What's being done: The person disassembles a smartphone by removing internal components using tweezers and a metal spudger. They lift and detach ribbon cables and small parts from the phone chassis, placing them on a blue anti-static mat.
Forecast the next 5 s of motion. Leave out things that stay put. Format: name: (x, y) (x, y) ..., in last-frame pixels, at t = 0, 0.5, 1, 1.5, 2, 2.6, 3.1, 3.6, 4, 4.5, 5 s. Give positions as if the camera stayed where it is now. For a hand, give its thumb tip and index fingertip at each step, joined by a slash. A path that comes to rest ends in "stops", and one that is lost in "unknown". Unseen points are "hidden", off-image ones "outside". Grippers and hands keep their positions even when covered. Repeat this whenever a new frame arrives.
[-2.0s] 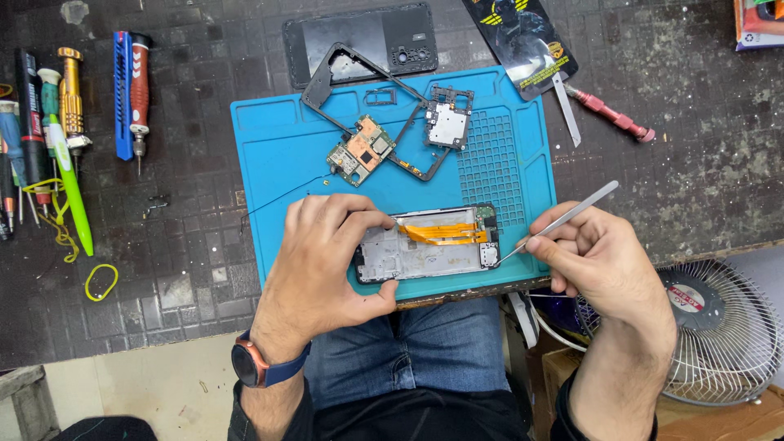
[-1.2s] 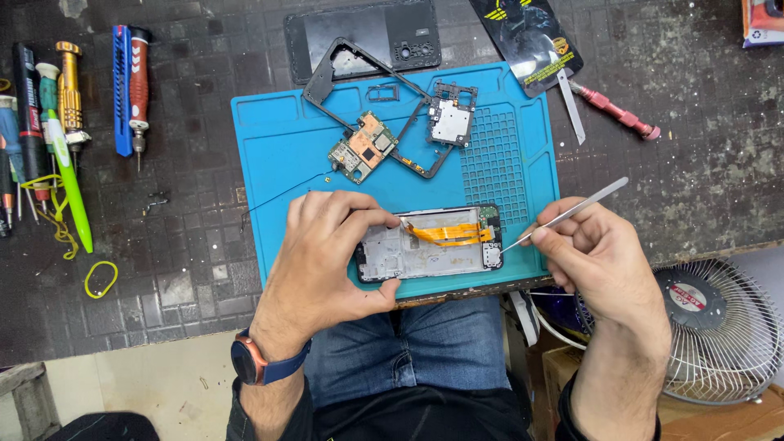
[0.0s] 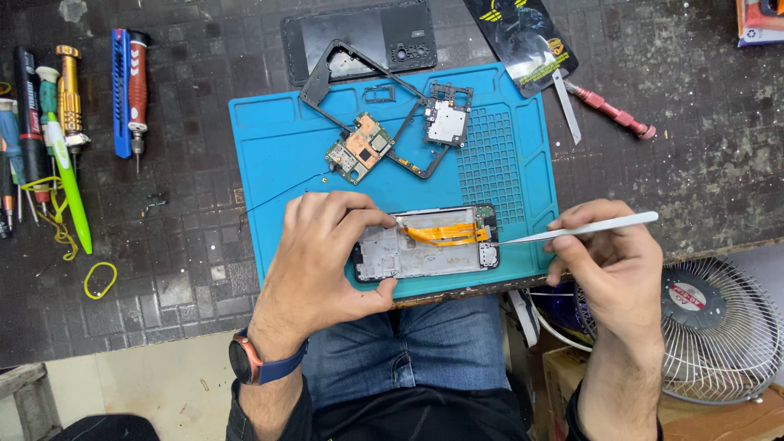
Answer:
metal tweezers: (578, 230) (545, 254) (534, 249) (532, 235) (527, 235) (515, 240) (514, 239) (525, 240) (529, 263) (536, 266) (531, 271)
left hand: (391, 285)/(384, 224) (384, 289)/(383, 200) (404, 290)/(398, 209) (409, 293)/(398, 208) (409, 291)/(397, 207) (410, 291)/(396, 209) (408, 287)/(399, 208) stops
right hand: (559, 241)/(565, 224) (562, 267)/(561, 245) (539, 256)/(544, 235) (537, 243)/(536, 224) (529, 240)/(532, 230) (529, 240)/(522, 229) (530, 238)/(523, 231) (532, 241)/(539, 233) (532, 265)/(542, 257) (541, 266)/(550, 262) (538, 270)/(546, 266)

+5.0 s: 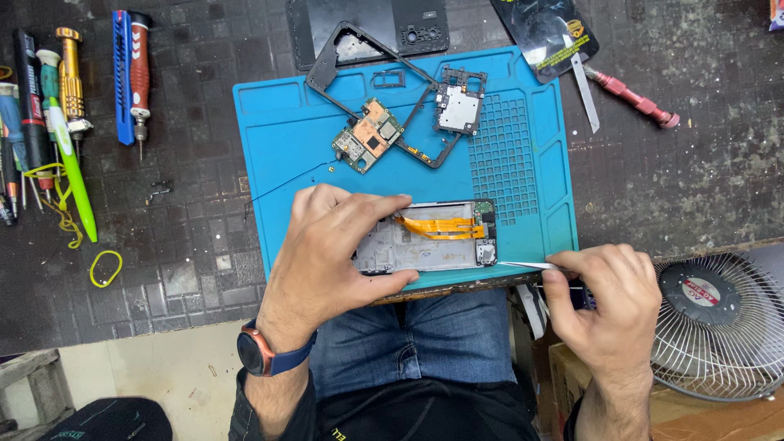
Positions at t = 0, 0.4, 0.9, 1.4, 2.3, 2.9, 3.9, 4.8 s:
metal tweezers: (541, 266) (540, 265) (536, 262) (521, 261) (530, 255) (537, 250) (538, 168) (486, 136)
small silver speaker module: (486, 251) (486, 251) (486, 251) (488, 250) (497, 249) (506, 248) (496, 161) (420, 146)
left hand: (412, 278)/(404, 201) (412, 278)/(404, 201) (412, 278)/(404, 201) (413, 278)/(405, 198) (413, 277)/(402, 191) (411, 276)/(401, 192) (404, 285)/(403, 206) (400, 283)/(398, 216)
right hand: (549, 265)/(557, 261) (551, 266)/(557, 262) (541, 262)/(549, 255) (524, 263)/(535, 251) (538, 247)/(540, 246) (542, 244)/(547, 243) (541, 166)/(551, 175) (495, 141)/(503, 141)

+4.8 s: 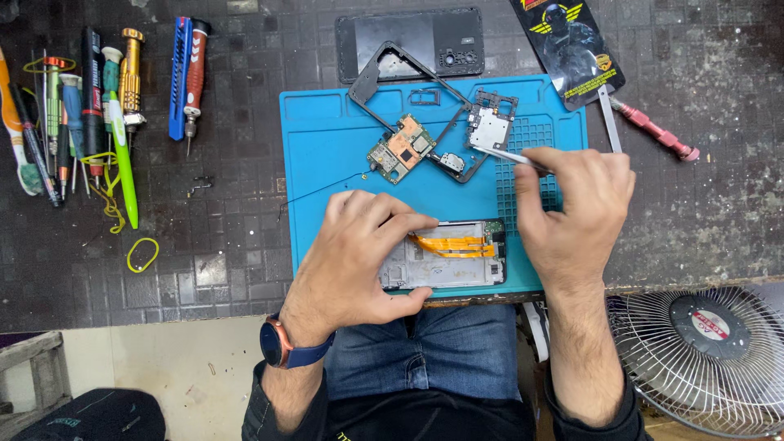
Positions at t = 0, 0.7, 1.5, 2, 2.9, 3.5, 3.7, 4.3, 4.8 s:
metal tweezers: (517, 158) (559, 166) (564, 168) (529, 257) (491, 263) (478, 249) (478, 248) stops
left hand: (424, 291)/(429, 227) (421, 253)/(418, 238) (419, 238)/(410, 226) (415, 237)/(408, 225) (432, 262)/(412, 223) (433, 265)/(413, 221) (436, 276)/(414, 221) (430, 265)/(416, 218) (432, 264)/(416, 219)
right hand: (525, 164)/(533, 164) (568, 165)/(564, 179) (572, 167)/(568, 176) (525, 242)/(534, 237) (503, 255)/(494, 235) (498, 246)/(489, 228) (499, 247)/(490, 229) (495, 248)/(491, 231) (501, 244)/(497, 234)

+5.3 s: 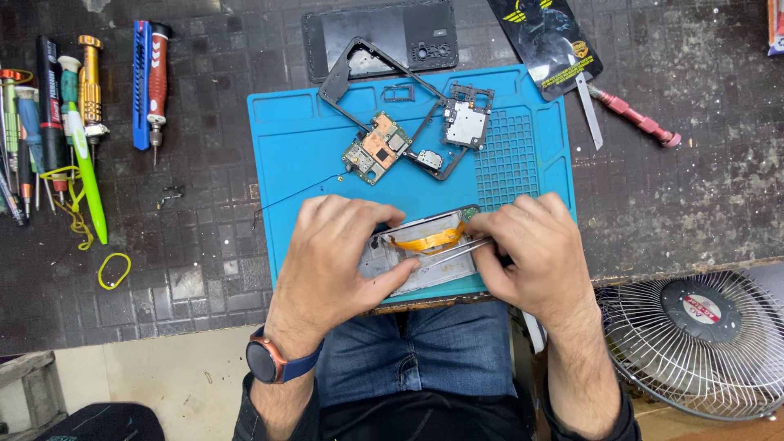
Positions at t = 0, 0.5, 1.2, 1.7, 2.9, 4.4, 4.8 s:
metal tweezers: (463, 249) (464, 238) (476, 240) (477, 240) (517, 215) (504, 218) (504, 221)
right hand: (483, 242)/(477, 227) (487, 233)/(479, 223) (485, 243)/(479, 221) (478, 247)/(476, 222) (515, 219)/(520, 208) (518, 221)/(508, 210) (520, 219)/(507, 208)

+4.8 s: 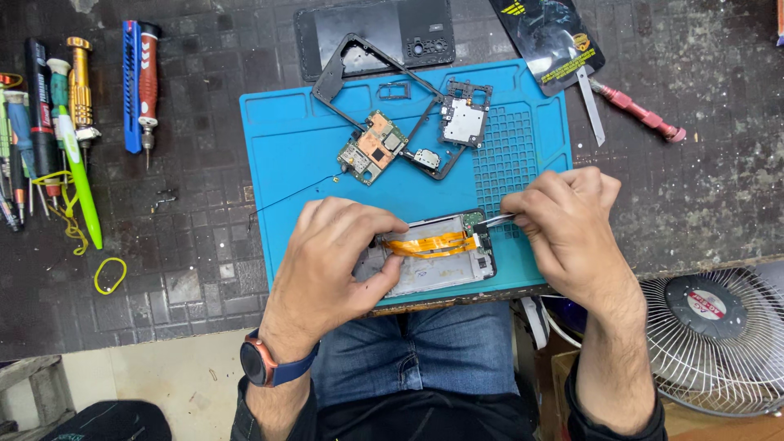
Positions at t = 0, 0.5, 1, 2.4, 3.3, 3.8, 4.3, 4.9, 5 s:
metal tweezers: (502, 218) (506, 218) (517, 212) (456, 144) (514, 233) (506, 229) (503, 228) (494, 225) (494, 224)
small green circuit board: (473, 224) (479, 229) (494, 224) (410, 151) stops
left hand: (395, 257)/(395, 231) (394, 257)/(395, 229) (393, 257)/(395, 231) (391, 260)/(392, 234) (397, 253)/(385, 242) (404, 266)/(387, 237) (416, 307)/(406, 225) (417, 308)/(416, 228) (417, 308)/(416, 228)
right hand: (518, 216)/(505, 206) (516, 212)/(508, 208) (525, 208)/(520, 205) (489, 158)/(464, 132) (526, 237)/(528, 224) (520, 235)/(518, 222) (515, 241)/(508, 219) (510, 235)/(505, 219) (509, 233)/(503, 220)

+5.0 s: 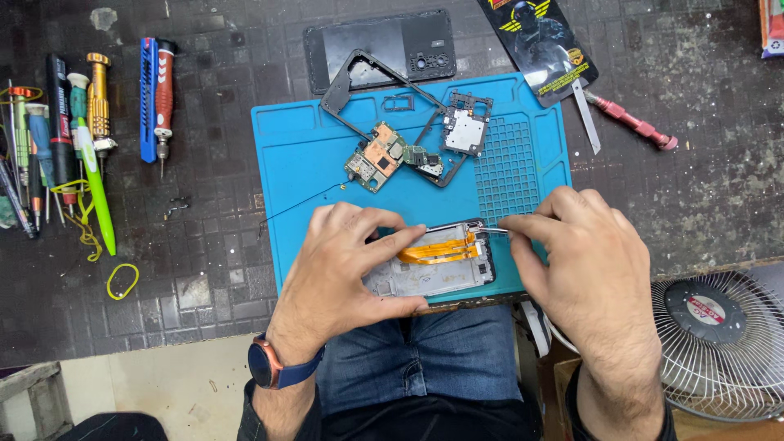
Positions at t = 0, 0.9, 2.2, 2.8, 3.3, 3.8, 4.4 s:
metal tweezers: (499, 230) (493, 233) (505, 232) (523, 254) (658, 230) (616, 323) (527, 325)
left hand: (425, 312)/(423, 234) (424, 309)/(421, 233) (429, 309)/(418, 233) (413, 254)/(406, 234) (409, 247)/(399, 240) (408, 249)/(398, 239) (417, 263)/(401, 240)
right hand: (513, 238)/(507, 226) (508, 243)/(504, 226) (517, 242)/(515, 225) (534, 267)/(537, 245) (664, 283)/(661, 288) (559, 304)/(583, 305) (491, 288)/(512, 284)

